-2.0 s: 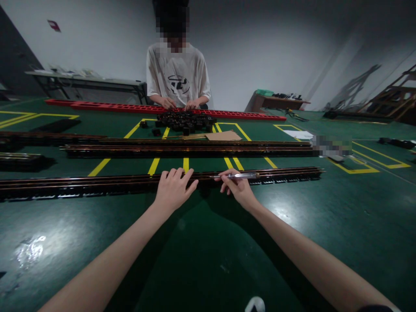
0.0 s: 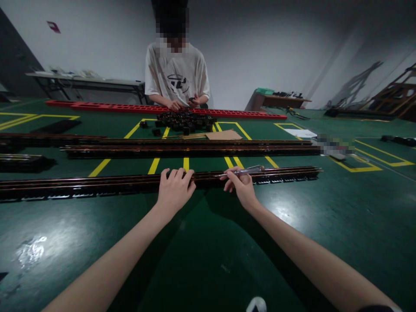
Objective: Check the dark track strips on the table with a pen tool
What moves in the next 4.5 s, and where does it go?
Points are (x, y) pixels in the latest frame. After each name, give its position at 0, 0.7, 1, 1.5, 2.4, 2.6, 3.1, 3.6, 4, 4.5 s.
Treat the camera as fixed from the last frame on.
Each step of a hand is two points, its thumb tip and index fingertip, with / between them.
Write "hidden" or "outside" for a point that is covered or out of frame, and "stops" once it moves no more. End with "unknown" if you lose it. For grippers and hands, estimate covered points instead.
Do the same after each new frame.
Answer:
long dark track strip: (166, 181) (165, 181) (162, 181) (161, 182) (160, 182) (159, 182) (159, 183) (156, 183) (155, 183) (153, 183)

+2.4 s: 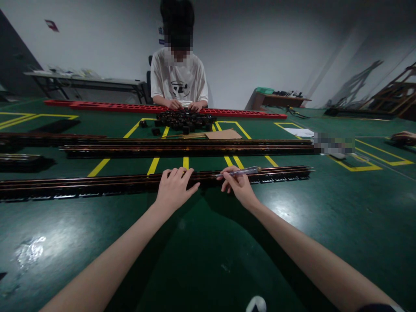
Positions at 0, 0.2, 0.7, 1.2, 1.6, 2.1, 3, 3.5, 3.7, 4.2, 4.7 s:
long dark track strip: (160, 182) (159, 182) (158, 182) (156, 182) (154, 182) (152, 182) (148, 183) (148, 183) stops
left hand: (198, 182)/(192, 171) (196, 181)/(191, 172) (195, 180)/(193, 171) (190, 179)/(193, 170) (188, 179)/(191, 170) (186, 179)/(192, 170) (195, 181)/(190, 170) (193, 179)/(190, 171) (192, 179)/(191, 170) (188, 178)/(191, 170) (188, 178)/(190, 170)

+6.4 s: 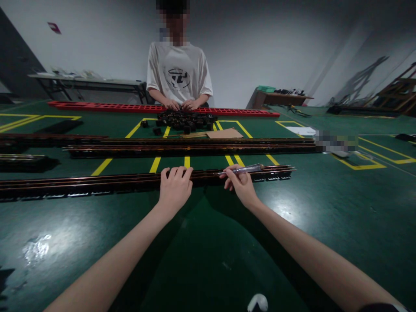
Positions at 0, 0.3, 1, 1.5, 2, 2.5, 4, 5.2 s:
left hand: (189, 178)/(192, 169) (186, 177)/(191, 169) (184, 179)/(191, 169) (179, 180)/(190, 169) (178, 179)/(188, 170) (188, 179)/(192, 170) stops

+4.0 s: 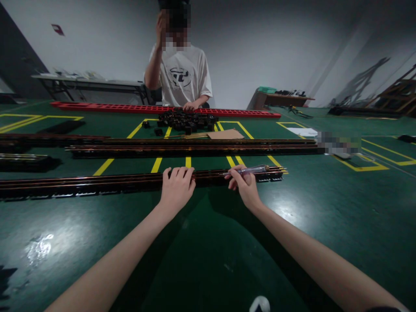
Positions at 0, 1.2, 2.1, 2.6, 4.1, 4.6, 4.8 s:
left hand: (194, 179)/(194, 170) (191, 178)/(195, 171) (189, 178)/(194, 170) (184, 180)/(195, 169) (197, 180)/(194, 171) (194, 179)/(194, 171) (193, 179)/(195, 171)

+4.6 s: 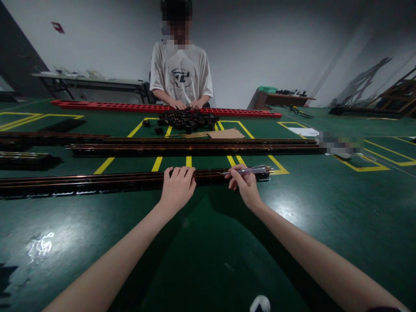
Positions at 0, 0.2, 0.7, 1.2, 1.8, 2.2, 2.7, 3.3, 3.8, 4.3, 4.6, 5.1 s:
left hand: (194, 178)/(195, 170) (194, 178)/(195, 170) (192, 177)/(195, 170) (191, 178)/(194, 170) (187, 178)/(195, 168) (184, 178)/(194, 169) (182, 177)/(191, 168) (183, 177)/(191, 169) (195, 179)/(194, 169) stops

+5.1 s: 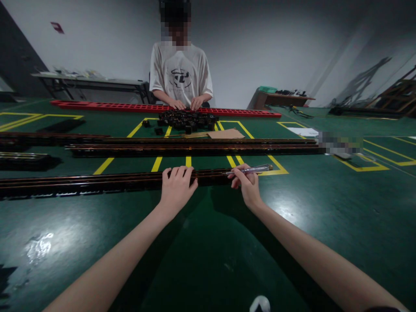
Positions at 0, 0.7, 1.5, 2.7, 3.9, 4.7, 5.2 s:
long dark track strip: (127, 183) (127, 182) (126, 182) (126, 182) (126, 182) (119, 182) (119, 182)
left hand: (196, 178)/(194, 170) (190, 177)/(194, 169) (186, 178)/(193, 169) (185, 178)/(194, 169) (197, 177)/(191, 170) (195, 177)/(192, 170) (189, 178)/(193, 169)

